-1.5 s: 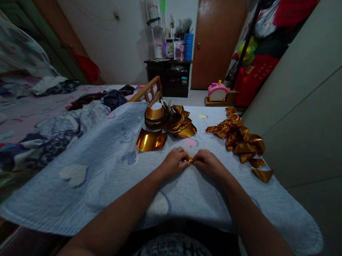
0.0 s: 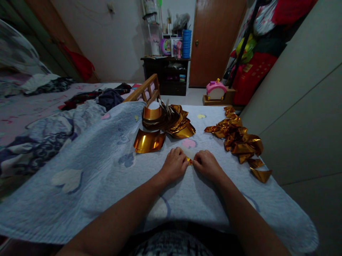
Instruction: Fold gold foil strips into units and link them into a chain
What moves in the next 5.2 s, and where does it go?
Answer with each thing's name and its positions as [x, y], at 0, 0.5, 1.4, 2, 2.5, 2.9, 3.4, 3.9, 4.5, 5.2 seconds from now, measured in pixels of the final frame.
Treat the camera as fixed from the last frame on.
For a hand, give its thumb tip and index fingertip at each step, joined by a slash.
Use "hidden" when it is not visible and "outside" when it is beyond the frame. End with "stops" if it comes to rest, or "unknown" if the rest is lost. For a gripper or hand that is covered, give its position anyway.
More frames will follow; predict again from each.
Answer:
gold foil strip with white backing: [189, 159] [190, 160] [189, 161] [190, 158] [190, 161] [191, 161] [191, 160] [187, 157] [187, 155] [189, 149]
left hand: [188, 161]/[186, 164] [187, 162]/[186, 162] [188, 163]/[192, 161] [190, 163]/[192, 160] [188, 164]/[191, 161] [188, 163]/[191, 161] [189, 161]/[190, 159] [188, 162]/[184, 137] [187, 162]/[187, 138] [190, 156]/[184, 141]
right hand: [194, 160]/[195, 163] [193, 159]/[195, 162] [193, 161]/[195, 162] [191, 160]/[196, 158] [194, 160]/[194, 154] [199, 162]/[195, 154] [191, 160]/[195, 155] [191, 161]/[194, 153] [191, 162]/[191, 158] [192, 156]/[194, 144]

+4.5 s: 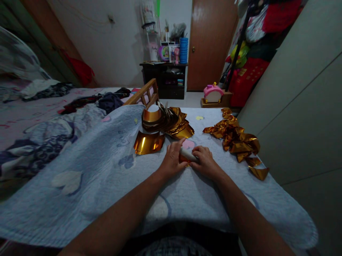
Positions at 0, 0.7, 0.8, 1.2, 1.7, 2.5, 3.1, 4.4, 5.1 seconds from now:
gold foil strip with white backing: [186, 156] [188, 149] [187, 149] [189, 151] [190, 158] [193, 159] [194, 161] [192, 161] [192, 164]
left hand: [187, 163]/[186, 138] [189, 156]/[183, 142] [189, 156]/[184, 142] [187, 156]/[184, 142] [182, 169]/[193, 157] [186, 164]/[197, 160] [189, 165]/[199, 163] [187, 166]/[190, 167] [188, 169]/[192, 170]
right hand: [190, 163]/[190, 159] [191, 156]/[193, 144] [191, 156]/[193, 144] [194, 151]/[199, 144] [197, 151]/[199, 150] [196, 151]/[197, 146] [196, 151]/[193, 149] [197, 154]/[189, 148] [195, 160]/[192, 162]

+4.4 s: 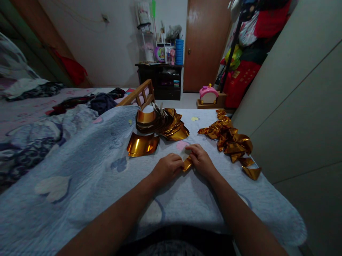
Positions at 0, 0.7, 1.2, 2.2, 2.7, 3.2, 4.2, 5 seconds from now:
right hand: [191, 156]/[184, 150] [190, 161]/[187, 163] [190, 166]/[187, 167] [185, 168]/[185, 170] [185, 165]/[185, 166] stops

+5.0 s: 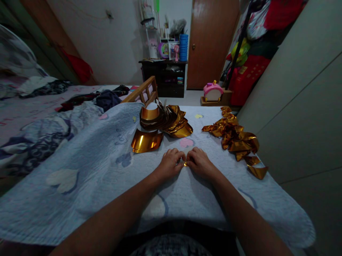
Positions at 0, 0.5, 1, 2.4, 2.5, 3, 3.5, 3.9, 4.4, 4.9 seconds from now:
gold foil strip with white backing: [185, 163] [184, 163] [186, 162] [190, 160] [191, 160] [190, 148] [187, 144] [185, 148] [186, 151] [187, 151]
left hand: [183, 163]/[185, 162] [184, 164]/[187, 162] [184, 164]/[187, 163] [185, 165]/[188, 164] [184, 165]/[187, 165] [183, 160]/[186, 159] [175, 142]/[178, 143] [184, 148]/[179, 144] [184, 148]/[180, 145] [187, 155]/[185, 145]
right hand: [188, 161]/[187, 162] [186, 163]/[187, 161] [190, 162]/[182, 154] [195, 154]/[196, 152] [196, 154]/[197, 151] [195, 153]/[192, 147] [190, 153]/[191, 146] [186, 159]/[188, 148] [187, 158]/[189, 145] [188, 154]/[191, 144]

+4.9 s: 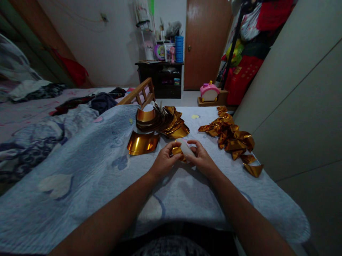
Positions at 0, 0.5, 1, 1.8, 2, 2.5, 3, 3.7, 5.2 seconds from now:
gold foil strip with white backing: [183, 151] [189, 169] [184, 160] [179, 158] stops
left hand: [184, 156]/[182, 146] [188, 171]/[186, 164] [184, 158]/[184, 152] [178, 155]/[182, 151] [179, 156]/[184, 153] [179, 157]/[184, 157] [178, 163]/[184, 161] [178, 166]/[184, 162] [177, 168]/[182, 164]
right hand: [184, 155]/[187, 144] [186, 155]/[188, 157] [193, 153]/[191, 143] [187, 165]/[183, 166] [182, 166]/[179, 169] [182, 164]/[181, 165] [179, 165]/[180, 165] [180, 163]/[181, 164] [181, 161]/[181, 163]

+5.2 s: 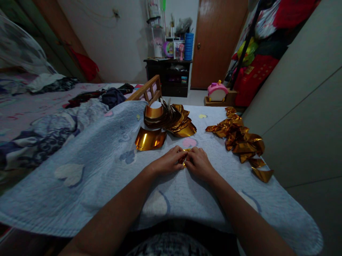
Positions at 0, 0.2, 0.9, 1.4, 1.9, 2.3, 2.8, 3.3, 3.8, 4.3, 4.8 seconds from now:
left hand: [183, 167]/[187, 162] [183, 166]/[187, 162] [184, 167]/[187, 163] [183, 166]/[188, 162] [185, 166]/[188, 162] [183, 166]/[189, 160] [183, 166]/[190, 160] [183, 167]/[192, 155] [187, 170]/[192, 155] [189, 171]/[195, 154] [188, 167]/[193, 148]
right hand: [186, 160]/[187, 162] [186, 160]/[187, 162] [186, 160]/[186, 162] [187, 161]/[187, 160] [186, 162]/[186, 160] [187, 162]/[185, 157] [195, 160]/[190, 156] [193, 153]/[194, 151] [196, 152]/[194, 149] [198, 151]/[198, 152] [201, 152]/[198, 149]

